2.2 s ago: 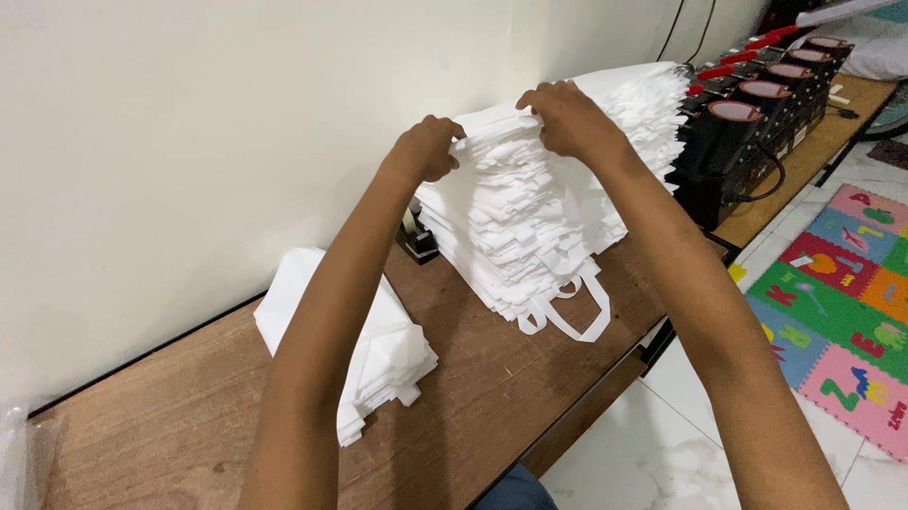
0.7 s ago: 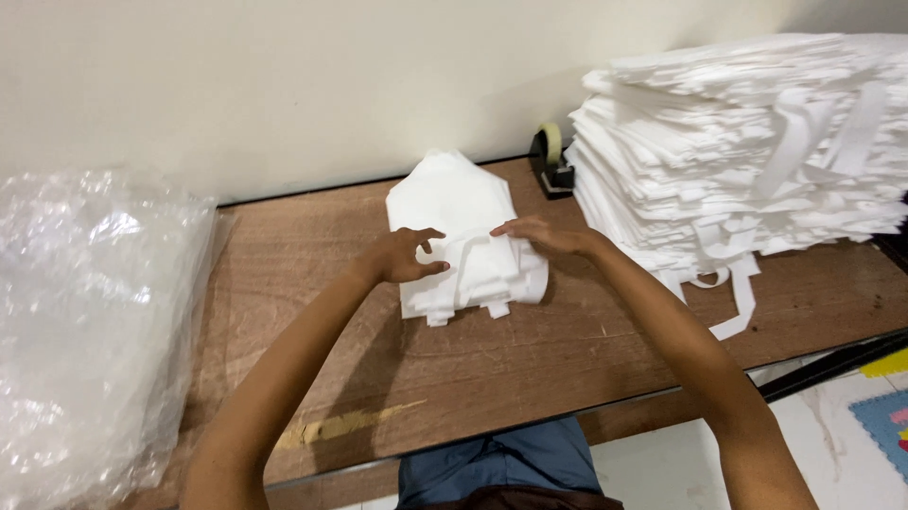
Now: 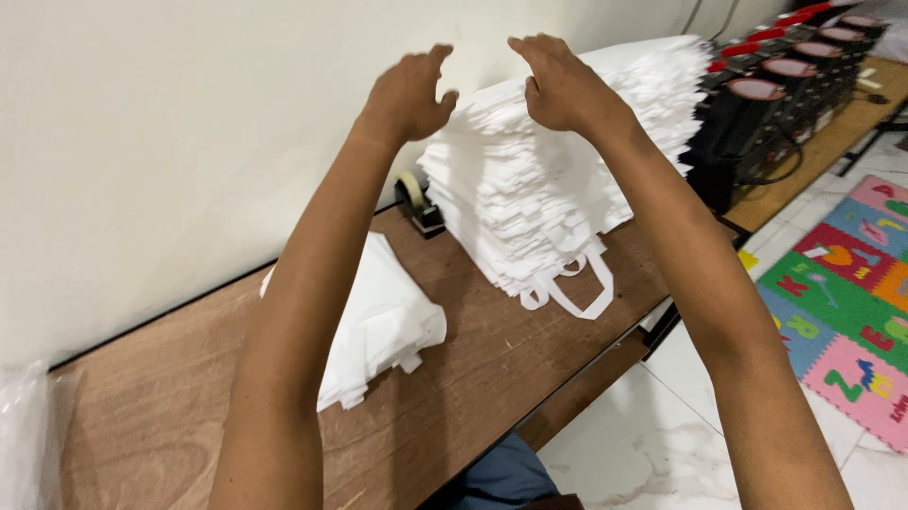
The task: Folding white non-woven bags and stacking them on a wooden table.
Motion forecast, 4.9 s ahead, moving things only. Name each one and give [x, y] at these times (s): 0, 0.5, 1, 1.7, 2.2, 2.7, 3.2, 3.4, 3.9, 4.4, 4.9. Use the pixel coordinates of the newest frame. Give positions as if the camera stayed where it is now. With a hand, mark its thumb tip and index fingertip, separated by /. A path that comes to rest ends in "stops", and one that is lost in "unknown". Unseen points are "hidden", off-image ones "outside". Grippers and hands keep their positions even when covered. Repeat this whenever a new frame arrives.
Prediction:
white non-woven bag: [490, 99] [514, 90] [424, 117] [326, 292] [314, 263] [311, 293] [318, 295] [327, 294] [333, 292] [339, 302] [339, 302]
left hand: [452, 94]/[446, 47] [457, 126]/[477, 113] [360, 109]/[378, 104] [320, 374]/[316, 353] [318, 258]/[313, 249] [322, 318]/[342, 336] [296, 332]/[280, 344] [315, 346]/[284, 329] [307, 340]/[275, 327] [332, 180]/[297, 150] [454, 128]/[446, 77]
right hand: [537, 81]/[512, 38] [562, 103]/[540, 81] [468, 112]/[458, 102] [394, 329]/[385, 319] [324, 240]/[318, 203] [375, 292]/[339, 300] [415, 307]/[373, 315] [406, 296]/[373, 295] [384, 291]/[391, 270] [395, 137]/[392, 98] [521, 93]/[507, 53]

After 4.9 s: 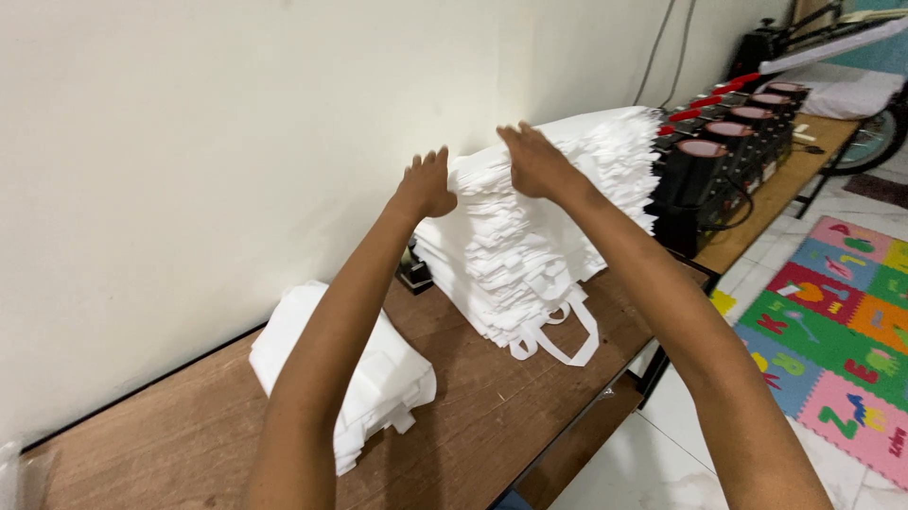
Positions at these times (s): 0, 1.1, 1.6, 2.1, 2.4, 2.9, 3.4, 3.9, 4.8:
white non-woven bag: [482, 153] [329, 269] [317, 342] [281, 325] [312, 364] [316, 358] [324, 353] [334, 354] [351, 357]
left hand: [453, 194]/[444, 150] [280, 285]/[299, 275] [298, 410]/[301, 392] [353, 348]/[340, 303] [348, 397]/[364, 377] [324, 395]/[279, 374] [276, 403]/[256, 385] [298, 385]/[268, 369] [439, 203]/[451, 167]
right hand: [512, 162]/[498, 130] [383, 265]/[347, 243] [380, 365]/[354, 357] [317, 392]/[299, 368] [359, 414]/[354, 414] [383, 370]/[382, 355] [383, 342]/[393, 322] [384, 322]/[390, 307] [551, 167]/[518, 132]

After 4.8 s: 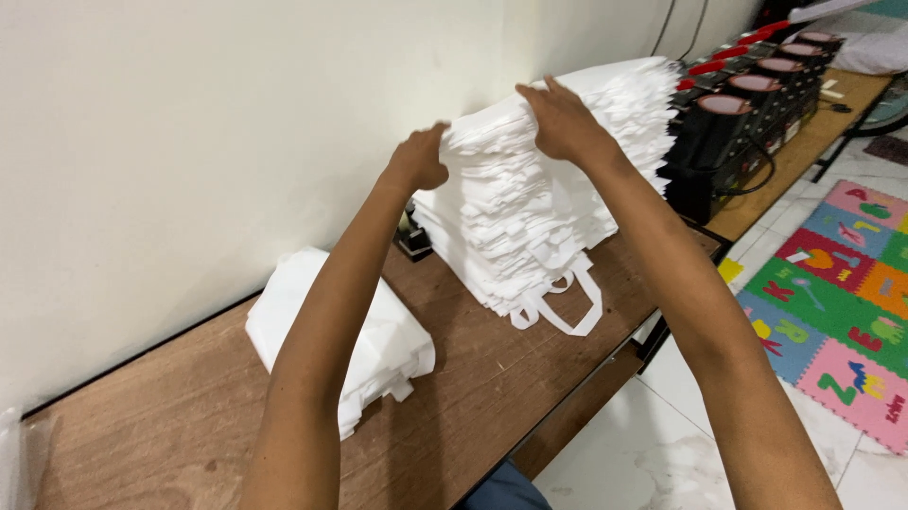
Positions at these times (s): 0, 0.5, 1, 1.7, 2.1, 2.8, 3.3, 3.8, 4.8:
white non-woven bag: [490, 115] [487, 119] [347, 109] [311, 317] [320, 311] [341, 318] [341, 318] [341, 318] hidden
white non-woven bag: hidden hidden hidden [428, 148] [428, 148] [428, 148] [423, 132] [423, 125] [313, 295]
left hand: [433, 166]/[446, 126] [439, 142]/[447, 135] [306, 84]/[308, 81] [354, 316]/[358, 279] [317, 344]/[301, 327] [322, 256]/[304, 239] [402, 181]/[397, 142] [397, 151]/[407, 140] [318, 360]/[319, 343]
right hand: [554, 125]/[518, 86] [537, 134]/[531, 121] [406, 131]/[392, 116] [293, 383]/[311, 406] [373, 317]/[378, 297] [369, 247]/[366, 223] [441, 157]/[438, 125] [448, 135]/[459, 128] [364, 329]/[353, 317]

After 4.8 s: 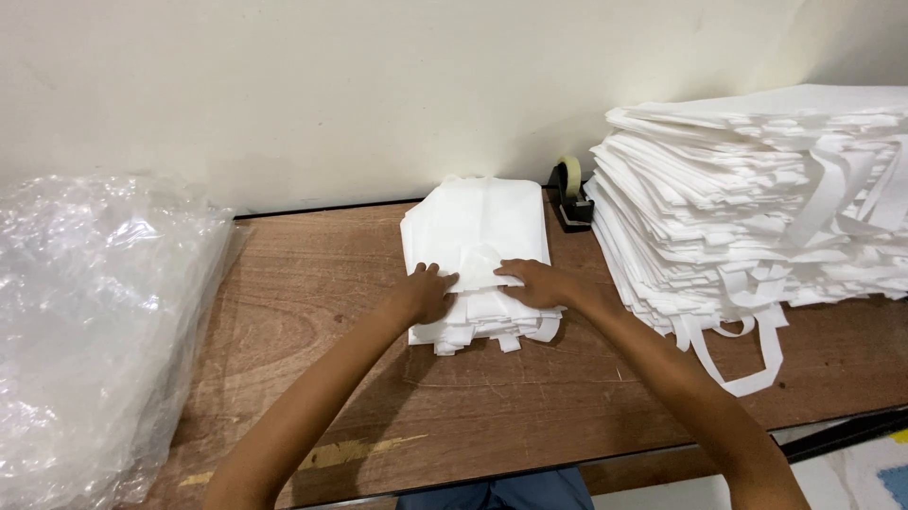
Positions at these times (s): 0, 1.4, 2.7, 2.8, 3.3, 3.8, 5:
white non-woven bag: [478, 235] [498, 265] [498, 265] [498, 265] hidden hidden hidden
white non-woven bag: hidden [726, 117] [556, 89] [526, 93] [464, 230] [473, 248] [474, 253]
left hand: [451, 294]/[456, 279] [714, 118]/[691, 90] [565, 6]/outside [534, 38]/[511, 6] [451, 279]/[460, 259] [415, 282]/[438, 271] [433, 359]/[418, 273]
right hand: [506, 287]/[498, 272] [752, 71]/[726, 59] [588, 70]/[578, 63] [546, 105]/[537, 90] [465, 263]/[461, 273] [517, 247]/[536, 247] [549, 349]/[534, 265]

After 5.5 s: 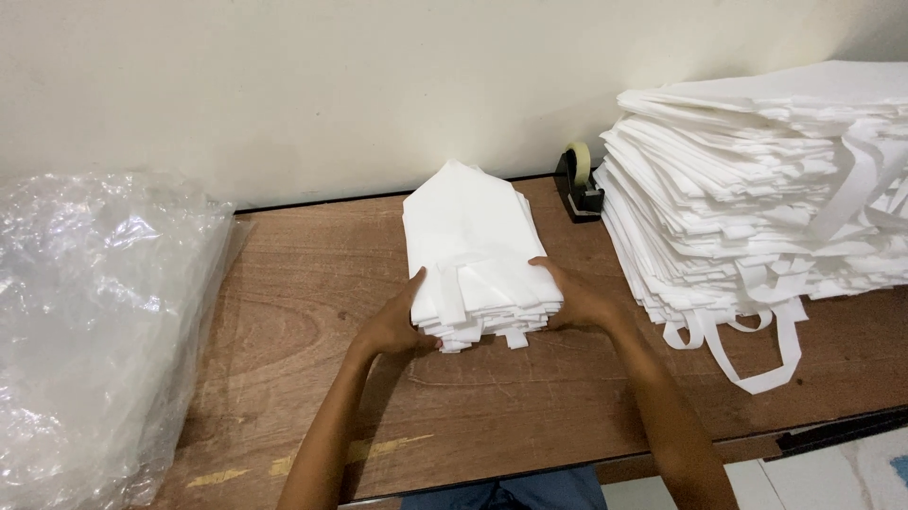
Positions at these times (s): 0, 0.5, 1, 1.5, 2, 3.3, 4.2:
left hand: [438, 345]/[424, 265] [440, 340]/[408, 258] [426, 229]/[403, 218] [432, 244]/[406, 219] [428, 219]/[413, 204] [420, 204]/[408, 186] [775, 101]/[782, 61]
right hand: [548, 336]/[534, 265] [543, 330]/[535, 260] [518, 222]/[539, 209] [516, 223]/[521, 208] [533, 203]/[527, 200] [537, 196]/[550, 185] [861, 92]/[866, 51]

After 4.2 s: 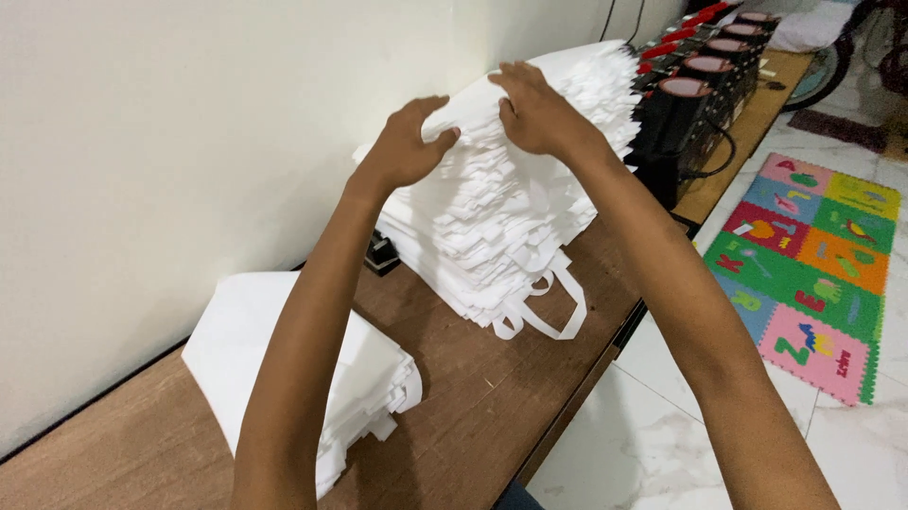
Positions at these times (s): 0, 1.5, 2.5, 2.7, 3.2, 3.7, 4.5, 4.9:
white non-woven bag: [461, 111] [232, 356] [293, 297] [286, 341] [285, 354] [283, 352] [285, 358] [301, 371]
left hand: [455, 130]/[445, 97] [171, 324]/[181, 312] [244, 393]/[221, 391] [200, 371]/[196, 371] [232, 386]/[203, 380] [238, 410]/[200, 393] [239, 390]/[209, 395] [178, 317]/[150, 300]
right hand: [504, 103]/[491, 74] [277, 368]/[280, 365] [268, 318]/[250, 310] [278, 375]/[266, 387] [340, 302]/[359, 285] [343, 310]/[354, 306] [338, 320]/[342, 309] [334, 246]/[334, 229]

